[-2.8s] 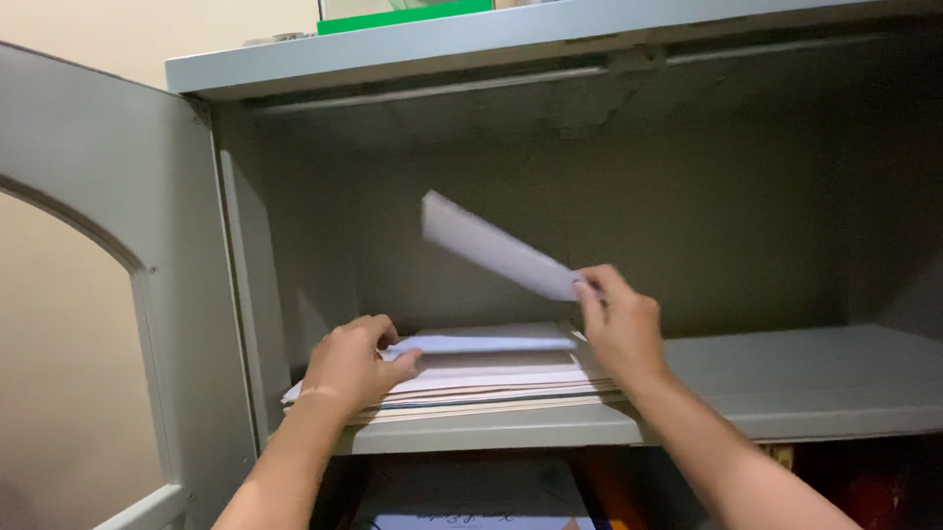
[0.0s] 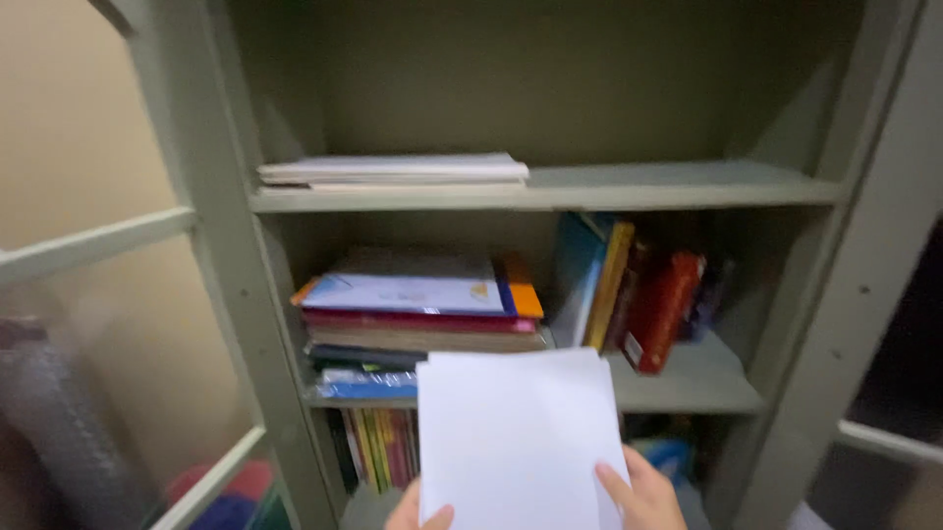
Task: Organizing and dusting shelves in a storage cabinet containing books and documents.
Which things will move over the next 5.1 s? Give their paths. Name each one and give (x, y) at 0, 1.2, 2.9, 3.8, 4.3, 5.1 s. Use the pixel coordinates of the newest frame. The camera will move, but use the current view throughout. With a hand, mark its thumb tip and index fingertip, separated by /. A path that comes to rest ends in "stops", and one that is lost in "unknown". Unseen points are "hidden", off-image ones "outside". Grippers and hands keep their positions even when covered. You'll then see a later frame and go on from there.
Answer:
loose white paper sheets: (522, 442) (585, 460) (428, 324) (374, 270) stops
stack of white papers and booklets: (395, 172) (395, 172) (395, 172) (356, 173) (372, 140) (357, 125)
left hand: (448, 501)/(451, 457) (459, 497)/(473, 497) (371, 352)/(371, 339) (326, 230)/(316, 217) (305, 171)/(323, 117) (279, 145)/(266, 115)
right hand: (600, 462)/(598, 444) (717, 481)/(718, 482) (469, 355)/(459, 325) (408, 189)/(404, 150) (401, 148)/(386, 133) (408, 138)/(409, 118)

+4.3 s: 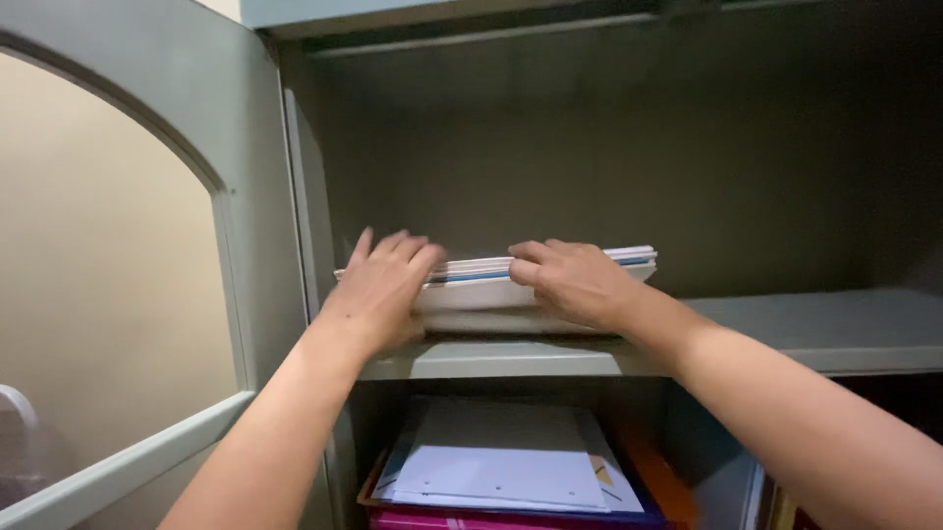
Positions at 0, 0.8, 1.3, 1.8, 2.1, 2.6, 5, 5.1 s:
stack of white papers and booklets: (494, 280) (504, 275) outside outside (615, 503) outside hidden hidden
left hand: (411, 319)/(441, 255) (403, 298)/(396, 264) unknown
right hand: (535, 291)/(518, 273) (569, 286)/(574, 262) outside outside (646, 501)/(635, 474) outside/(624, 500) unknown

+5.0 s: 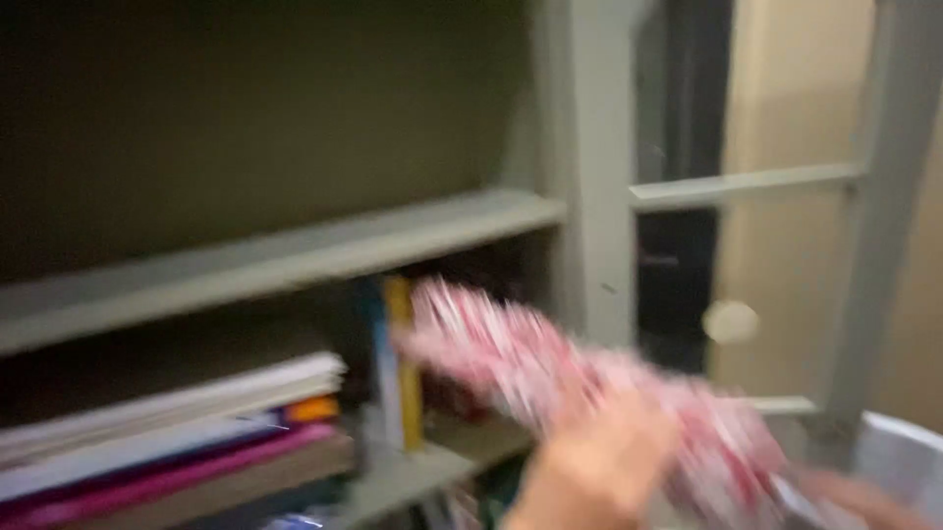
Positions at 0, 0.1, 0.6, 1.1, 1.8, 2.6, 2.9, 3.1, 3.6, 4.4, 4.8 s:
pink fluffy duster with white handle: (619, 405) (508, 279) (285, 134) (99, 111) (86, 68) (104, 197) (168, 114) (56, 115) (179, 84) (533, 132) (777, 516)
left hand: (625, 479)/(635, 432) (481, 353)/(491, 299) (72, 242)/(16, 140) outside outside outside outside outside outside (560, 275)/(575, 238) outside

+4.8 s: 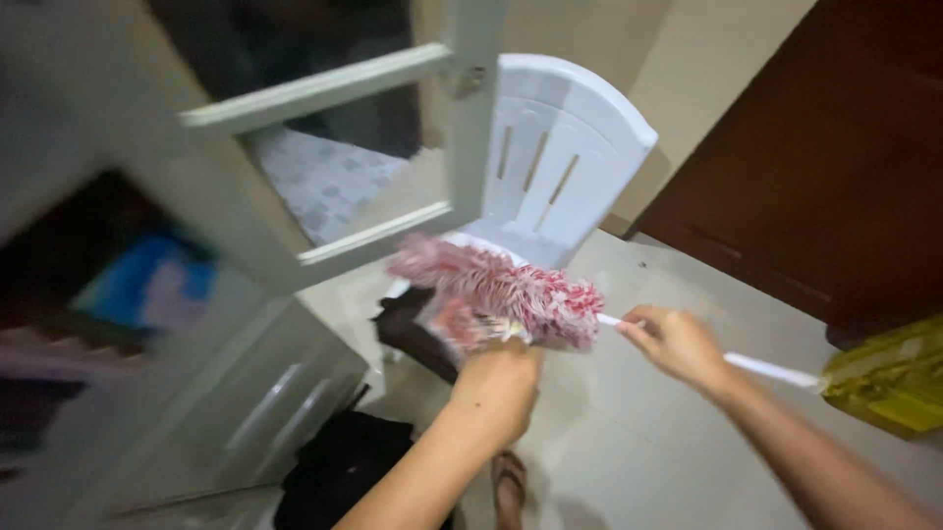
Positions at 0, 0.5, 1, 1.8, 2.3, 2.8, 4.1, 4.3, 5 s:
pink fluffy duster with white handle: (508, 291) (535, 277) (535, 281) (535, 281) hidden hidden hidden hidden hidden
dark brown fabric bag: (435, 331) (435, 331) (502, 348) hidden hidden hidden hidden hidden hidden
printed plastic bag with contents: (471, 324) (471, 324) (506, 380) (483, 383) (222, 418) hidden hidden hidden hidden
left hand: (527, 387)/(530, 366) (517, 377)/(489, 359) (469, 388)/(466, 406) unknown
right hand: (619, 328)/(623, 325) (602, 294)/(604, 281) (512, 347)/(535, 334) (496, 377)/(499, 384) (162, 437)/(121, 419) unknown

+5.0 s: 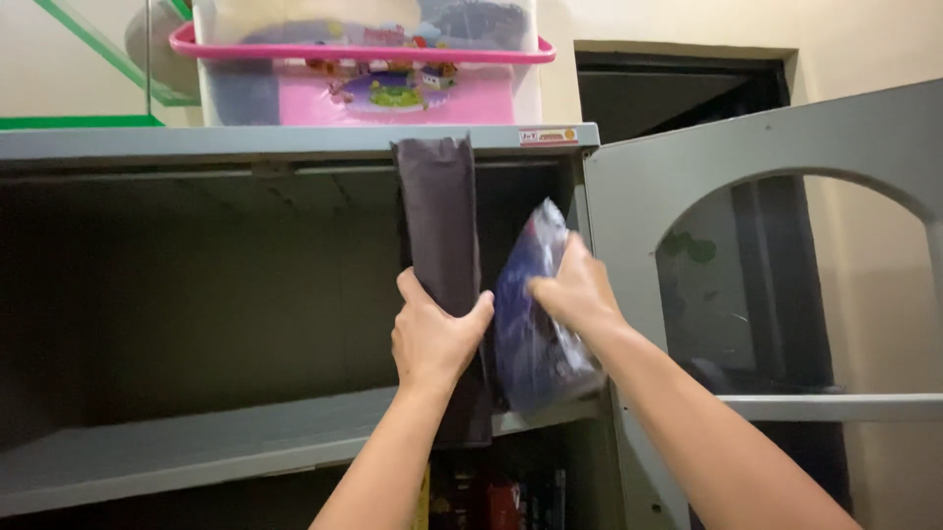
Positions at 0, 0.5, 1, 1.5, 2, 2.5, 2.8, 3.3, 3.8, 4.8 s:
dark brown fabric bag: (442, 287) (462, 278) (525, 267) (540, 266) (532, 277) (563, 247) (542, 259) (521, 250) (528, 272) (528, 272)
left hand: (488, 294)/(410, 272) (502, 284)/(430, 265) (568, 282)/(510, 260) (554, 334)/(507, 273) (495, 273)/(515, 300) (527, 251)/(532, 259) (519, 294)/(511, 300) (507, 267)/(489, 262) (450, 391)/(439, 352) unknown
right hand: (528, 291)/(552, 260) (536, 308)/(556, 267) (577, 344)/(569, 320) (589, 348)/(587, 325) (547, 382)/(544, 353) (553, 352)/(546, 330) (543, 359)/(542, 346) (549, 324)/(528, 295) (517, 430)/(513, 406) outside

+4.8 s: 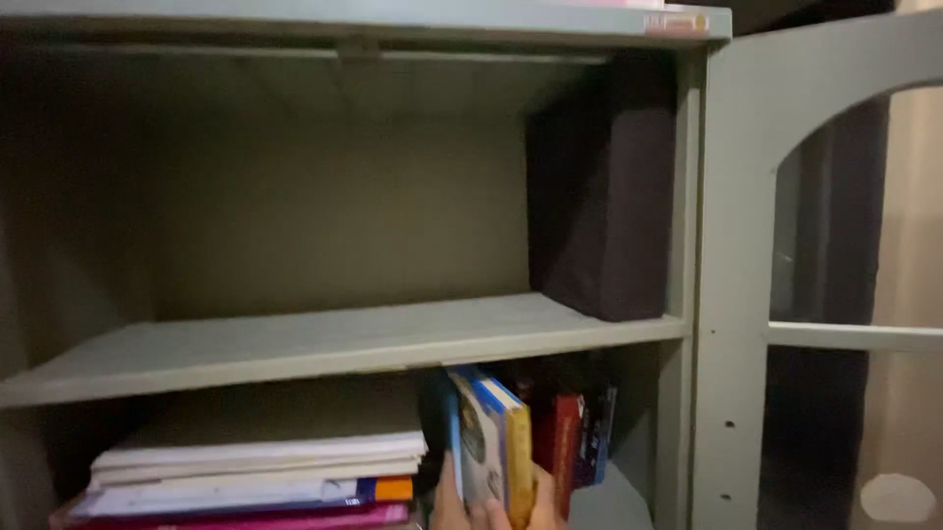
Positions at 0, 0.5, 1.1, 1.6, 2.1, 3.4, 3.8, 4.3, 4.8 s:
dark brown fabric bag: (607, 191) (607, 191) (607, 191) (607, 191) (607, 191) (607, 191) (607, 191) (607, 191) (625, 162)
light blue book: hidden hidden (473, 489) outside hidden (536, 179) (543, 186) (528, 179) (537, 184)
blue and white book with gold spine: (497, 449) (546, 434) (683, 392) (738, 458) (617, 315) (582, 173) (583, 180) (569, 173) (570, 179)

